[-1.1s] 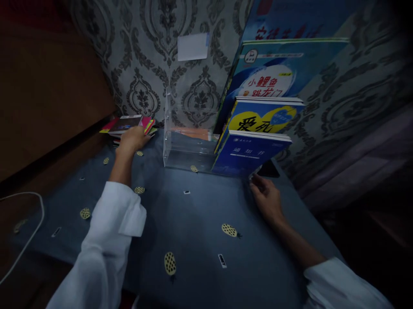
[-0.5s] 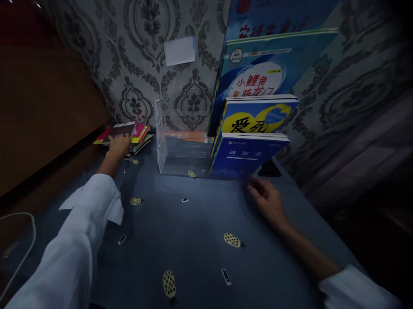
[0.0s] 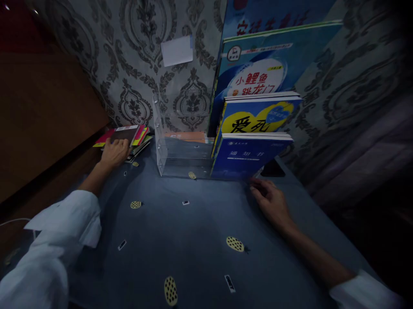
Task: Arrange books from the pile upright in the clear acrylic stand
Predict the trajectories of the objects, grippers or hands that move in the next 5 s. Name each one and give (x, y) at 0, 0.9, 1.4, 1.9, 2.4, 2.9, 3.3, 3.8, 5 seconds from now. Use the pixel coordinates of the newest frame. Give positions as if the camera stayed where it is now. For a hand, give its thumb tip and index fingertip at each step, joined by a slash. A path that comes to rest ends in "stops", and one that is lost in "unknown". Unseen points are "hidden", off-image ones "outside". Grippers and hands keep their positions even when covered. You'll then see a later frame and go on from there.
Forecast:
small glossy book with blue front and brown back: (122, 137) (121, 149) (125, 172) (130, 186) (132, 194) (142, 209) (171, 226) (210, 230) (211, 232)
left hand: (128, 147)/(126, 144) (123, 163)/(125, 155) (126, 188)/(130, 180) (132, 172)/(130, 164) (135, 179)/(135, 171) (145, 191)/(144, 180) (169, 203)/(168, 189) (202, 202)/(197, 184) (205, 211)/(207, 197)
right hand: (251, 186)/(246, 180) (249, 187)/(243, 184) (248, 188)/(243, 185) (248, 188)/(243, 186) (248, 188)/(242, 186) (245, 190)/(240, 189) (243, 192)/(236, 190) (241, 194)/(234, 191) (231, 202)/(220, 197)

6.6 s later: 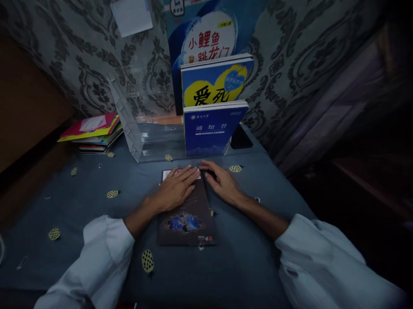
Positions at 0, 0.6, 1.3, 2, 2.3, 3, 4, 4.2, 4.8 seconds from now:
small glossy book with blue front and brown back: (185, 205) (185, 204) (185, 206) (184, 204) (185, 197) (185, 186) stops
left hand: (194, 186)/(202, 174) (195, 186)/(202, 176) (195, 188)/(204, 183) (202, 255)/(211, 202) (204, 238)/(211, 197) (200, 205)/(200, 180) (187, 174)/(200, 163) (187, 172)/(200, 162) (198, 177)/(203, 168)
right hand: (206, 174)/(197, 161) (206, 174)/(194, 167) (206, 175)/(193, 170) (206, 175)/(194, 170) (206, 175)/(194, 170) (204, 175)/(194, 171) (203, 175)/(194, 171) (203, 175)/(194, 172) (208, 171)/(198, 162)

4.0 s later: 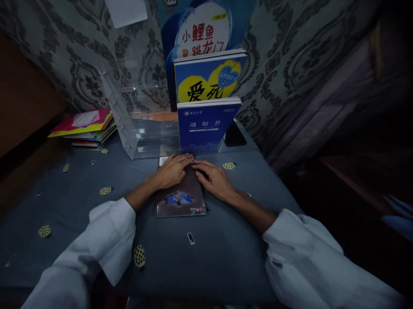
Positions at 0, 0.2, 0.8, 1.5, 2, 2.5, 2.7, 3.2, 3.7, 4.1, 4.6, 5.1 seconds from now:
left hand: (181, 170)/(194, 159) (182, 168)/(195, 159) (192, 173)/(197, 165) (195, 201)/(203, 193) (193, 216)/(206, 212) (186, 222)/(202, 211) (175, 227)/(190, 215) (165, 232)/(178, 217) (157, 229)/(166, 216) (157, 228)/(166, 218) (157, 219)/(166, 208) (159, 181)/(167, 175)
right hand: (196, 172)/(188, 168) (196, 172)/(188, 168) (202, 168)/(192, 159) (198, 171)/(188, 165) (196, 174)/(188, 168) (195, 186)/(187, 172) (197, 209)/(184, 193) (194, 234)/(180, 212) (181, 237)/(168, 217) (161, 210)/(151, 200) (164, 193)/(152, 186) (168, 186)/(161, 175)

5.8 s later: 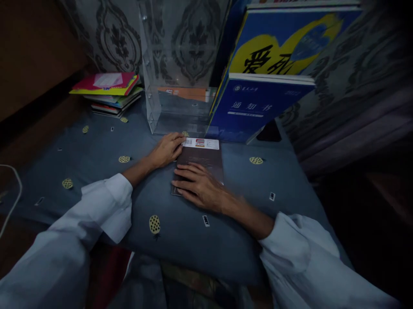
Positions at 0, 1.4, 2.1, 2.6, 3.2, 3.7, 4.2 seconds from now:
left hand: (181, 146)/(187, 142) (182, 146)/(188, 141) (187, 148)/(197, 142) (199, 153)/(201, 145) (208, 175)/(222, 175) (211, 191)/(225, 195) (209, 194)/(226, 200)
right hand: (178, 189)/(170, 185) (212, 151)/(204, 145) (216, 153)/(207, 146) (215, 154)/(206, 145) (215, 153)/(207, 145) (215, 155)/(205, 144) (211, 158)/(207, 144)

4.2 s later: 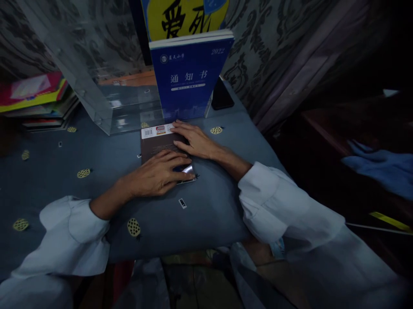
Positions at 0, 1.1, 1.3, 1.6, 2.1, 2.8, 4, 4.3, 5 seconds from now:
left hand: (178, 178)/(195, 178) (170, 189)/(185, 184) (165, 174)/(175, 166) (151, 147)/(149, 133) (154, 145)/(151, 133) (171, 142)/(172, 129) (178, 144)/(186, 139) (179, 155)/(188, 146) (180, 163)/(191, 157)
right hand: (174, 142)/(168, 130) (187, 173)/(177, 157) (187, 172)/(177, 156) (181, 163)/(174, 145) (173, 146)/(170, 130) (174, 146)/(171, 131) (182, 165)/(176, 148) (187, 171)/(178, 155) (193, 178)/(181, 168)

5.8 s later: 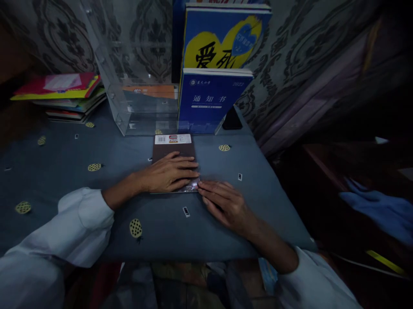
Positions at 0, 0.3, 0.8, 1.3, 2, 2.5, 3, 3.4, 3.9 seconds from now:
small glossy book with blue front and brown back: (174, 162) (174, 162) (174, 162) (173, 163) (179, 187) (184, 225) (183, 149) (179, 174) (180, 173)
left hand: (189, 182)/(200, 177) (187, 195)/(200, 188) (174, 204)/(188, 195) (146, 202)/(163, 189) (152, 241)/(160, 197) (145, 254)/(161, 237) (159, 152)/(161, 151) (162, 164)/(159, 158) (160, 152)/(165, 145)
right hand: (204, 198)/(193, 193) (203, 201)/(197, 202) (203, 201)/(200, 205) (204, 201)/(198, 204) (200, 245)/(197, 205) (226, 259)/(211, 243) (209, 153)/(206, 159) (195, 162)/(201, 171) (172, 158)/(165, 148)

